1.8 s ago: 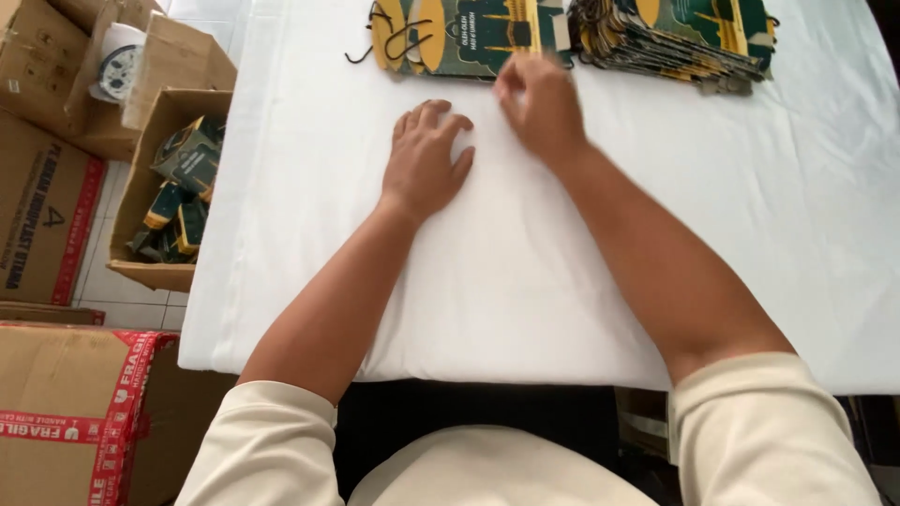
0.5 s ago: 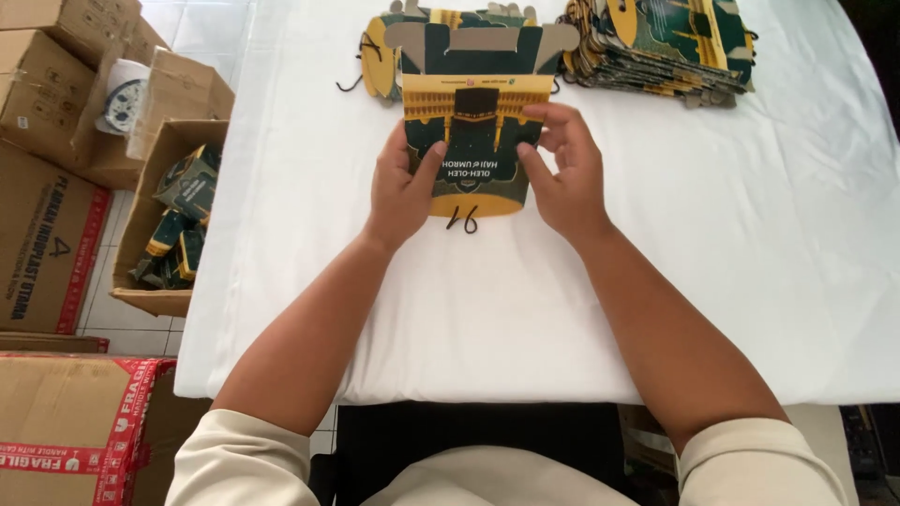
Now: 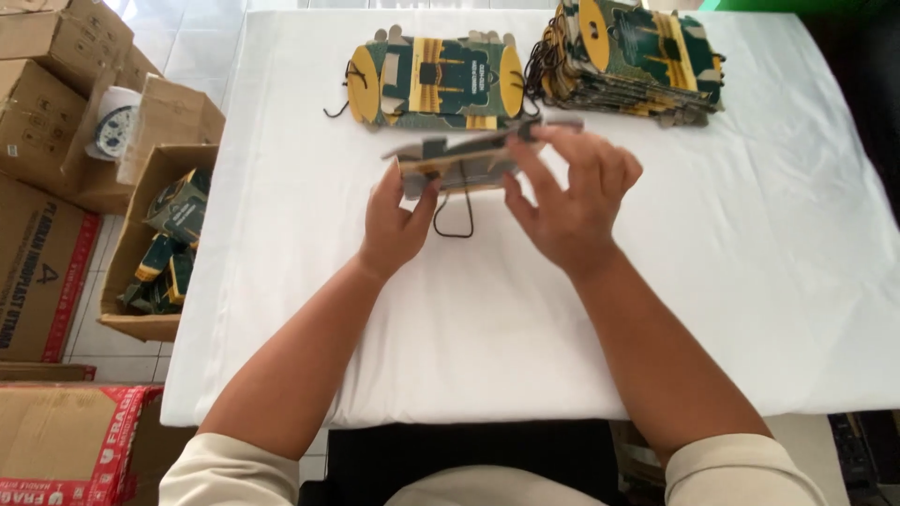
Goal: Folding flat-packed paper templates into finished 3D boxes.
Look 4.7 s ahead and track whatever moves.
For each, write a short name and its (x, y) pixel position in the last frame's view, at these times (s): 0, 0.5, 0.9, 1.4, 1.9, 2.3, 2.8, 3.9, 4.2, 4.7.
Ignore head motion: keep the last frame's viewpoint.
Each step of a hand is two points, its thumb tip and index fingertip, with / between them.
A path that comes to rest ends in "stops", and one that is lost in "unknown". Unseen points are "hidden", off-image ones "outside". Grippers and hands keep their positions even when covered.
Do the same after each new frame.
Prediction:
green and yellow paper gift box: (471, 160) (473, 180) (475, 179) (468, 188) (473, 172) (476, 168) (471, 169) (470, 170) (461, 166) (478, 164)
left hand: (435, 182)/(434, 174) (438, 192)/(449, 182) (470, 211)/(439, 158) (482, 216)/(446, 157) (487, 212)/(430, 139) (461, 167)/(462, 147) (467, 220)/(448, 182) (435, 191)/(437, 186) (420, 159)/(419, 137) (486, 237)/(498, 190)
right hand: (501, 174)/(512, 146) (482, 195)/(498, 188) (464, 220)/(477, 209) (481, 213)/(465, 195) (476, 203)/(479, 165) (481, 194)/(475, 178) (490, 198)/(488, 177) (508, 188)/(503, 174) (516, 188)/(497, 173) (507, 244)/(518, 168)

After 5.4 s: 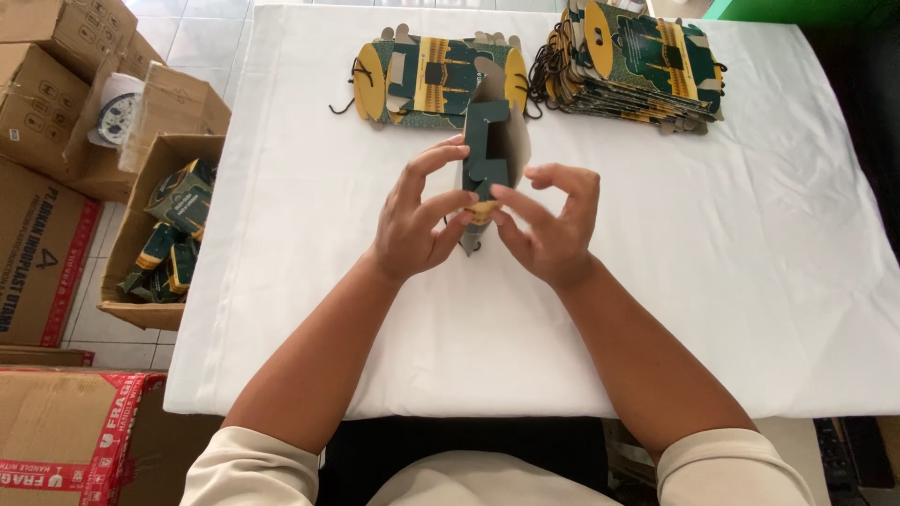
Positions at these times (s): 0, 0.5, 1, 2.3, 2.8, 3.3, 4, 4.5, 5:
green and yellow paper gift box: (488, 162) (490, 166) (466, 167) (482, 163) (484, 163) (483, 162) (480, 163) (494, 182) (494, 184)
left hand: (475, 218)/(480, 198) (480, 219)/(482, 207) (438, 197)/(390, 111) (487, 220)/(487, 188) (487, 223)/(472, 198) (484, 220)/(467, 206) (461, 189)/(431, 168) (474, 201)/(468, 174) (483, 210)/(451, 203)
right hand: (498, 212)/(492, 189) (494, 212)/(487, 206) (480, 214)/(510, 193) (485, 215)/(496, 203) (488, 213)/(484, 203) (487, 212)/(487, 207) (546, 202)/(551, 152) (482, 195)/(498, 191) (488, 186)/(503, 193)

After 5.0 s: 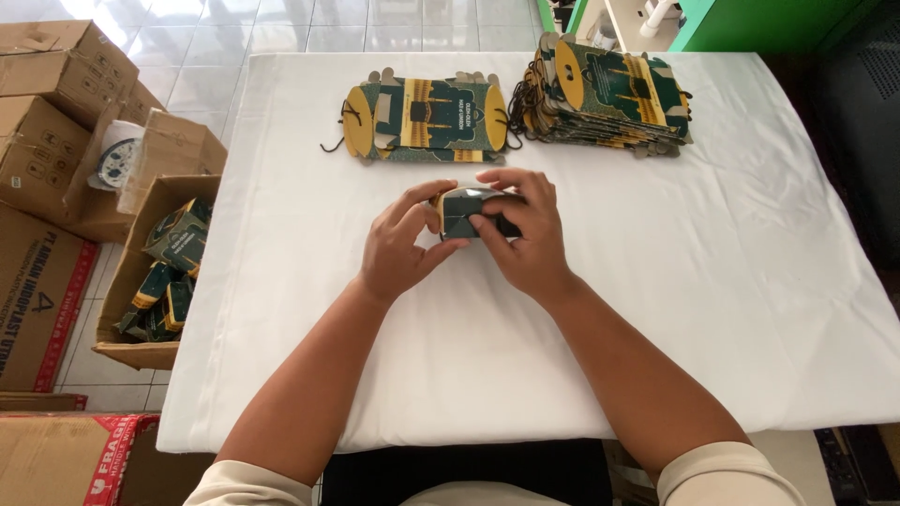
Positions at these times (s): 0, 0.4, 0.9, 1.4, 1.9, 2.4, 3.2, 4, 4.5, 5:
green and yellow paper gift box: (475, 212) (475, 211) (474, 211) (466, 211) (458, 219) (459, 220) (446, 215) (459, 189) (455, 190) (466, 193)
left hand: (467, 237)/(436, 232) (467, 238)/(437, 232) (465, 238)/(437, 234) (441, 228)/(460, 191) (458, 229)/(459, 212) (467, 237)/(468, 221) (454, 225)/(446, 228) (443, 223)/(423, 198) (435, 213)/(419, 193) (464, 249)/(429, 184)
right hand: (469, 214)/(484, 220) (469, 223)/(488, 229) (471, 223)/(489, 232) (497, 225)/(469, 194) (464, 230)/(458, 203) (469, 224)/(468, 211) (458, 241)/(458, 212) (486, 207)/(491, 178) (481, 212)/(491, 188) (460, 234)/(482, 183)

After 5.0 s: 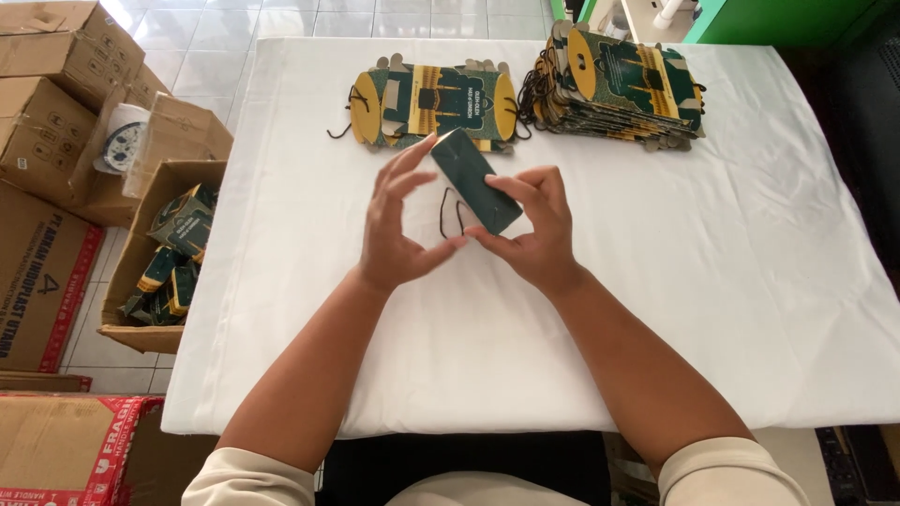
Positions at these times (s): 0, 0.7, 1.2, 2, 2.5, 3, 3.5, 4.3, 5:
green and yellow paper gift box: (475, 183) (480, 210) (487, 221) (486, 215) (486, 212) (471, 188) (467, 204) (472, 210) (465, 199)
left hand: (472, 239)/(438, 172) (484, 260)/(471, 214) (490, 273)/(480, 231) (481, 262)/(468, 220) (489, 255)/(476, 219) (494, 251)/(462, 189) (478, 235)/(435, 190) (463, 244)/(451, 192) (458, 218)/(437, 187)
right hand: (468, 225)/(492, 173) (502, 219)/(502, 156) (519, 201)/(502, 201) (492, 210)/(504, 195) (497, 208)/(503, 178) (459, 237)/(506, 162) (485, 222)/(502, 165) (484, 231)/(495, 189) (482, 216)/(516, 148)

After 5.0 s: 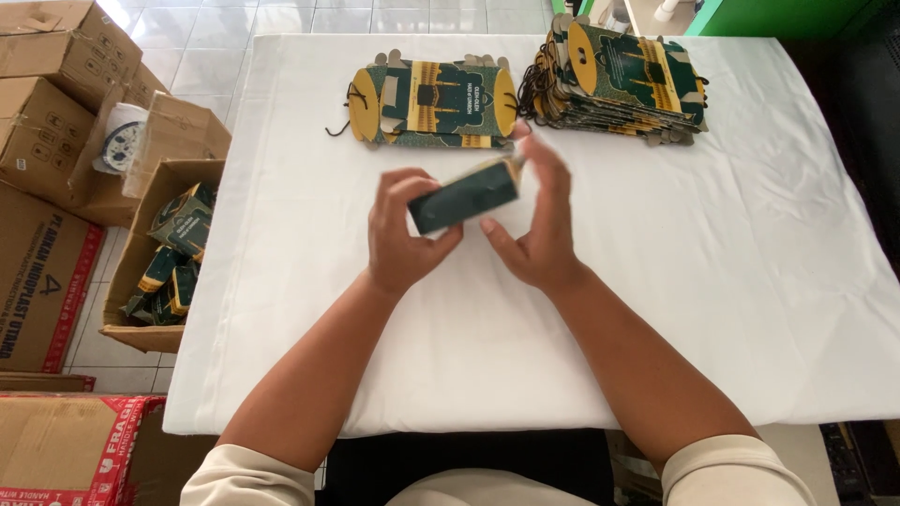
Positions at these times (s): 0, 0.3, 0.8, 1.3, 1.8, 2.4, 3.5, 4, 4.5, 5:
green and yellow paper gift box: (464, 195) (456, 138) (491, 163) (457, 179) (472, 191) (472, 191) (473, 190) (465, 193) stops
left hand: (457, 214)/(435, 183) (432, 187)/(400, 155) (485, 225)/(456, 178) (464, 218)/(423, 163) (481, 230)/(437, 153) (482, 231)/(447, 153) (491, 238)/(442, 148) (460, 211)/(452, 175) (447, 198)/(443, 187) (449, 198)/(440, 187)
right hand: (481, 212)/(515, 142) (512, 178)/(585, 116) (510, 181)/(525, 152) (482, 203)/(483, 156) (513, 211)/(549, 134) (512, 205)/(511, 201) (501, 201)/(498, 174) (492, 201)/(485, 164) (485, 205)/(489, 178) (486, 200)/(495, 168)

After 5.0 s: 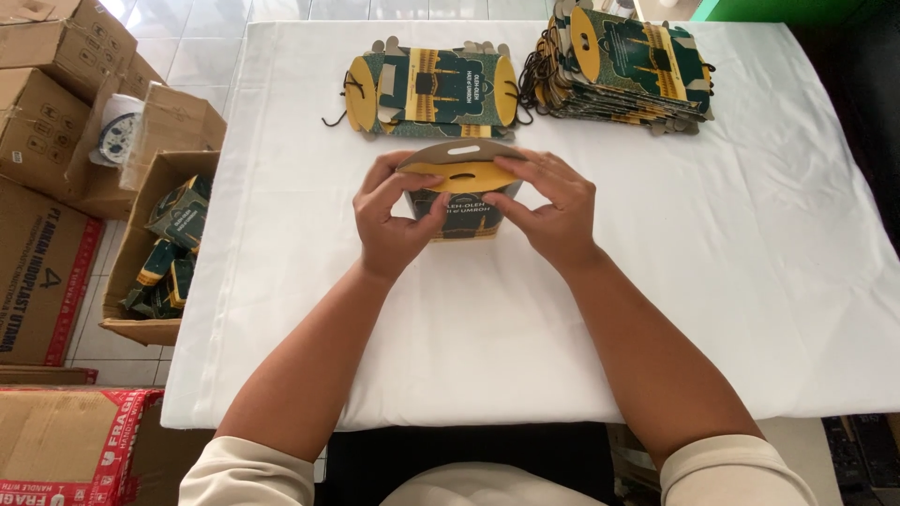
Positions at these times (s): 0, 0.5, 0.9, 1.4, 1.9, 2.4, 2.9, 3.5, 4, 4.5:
green and yellow paper gift box: (463, 188) (460, 185) (453, 170) (458, 193) (459, 193) (468, 200) (465, 197) (472, 180) (113, 180) (161, 266)
left hand: (447, 190)/(438, 179) (443, 178)/(400, 153) (456, 216)/(438, 146) (475, 225)/(449, 167) (423, 186)/(450, 179) (467, 196)/(458, 188) (427, 178)/(454, 188) (447, 200)/(439, 166) (135, 206)/(97, 194) (86, 213)/(74, 213)
right hand: (485, 191)/(495, 158) (499, 196)/(515, 152) (466, 229)/(478, 168) (460, 226)/(459, 179) (494, 191)/(470, 174) (473, 192)/(481, 188) (523, 174)/(482, 182) (547, 189)/(521, 130) (496, 187)/(468, 183) (475, 199)/(450, 207)

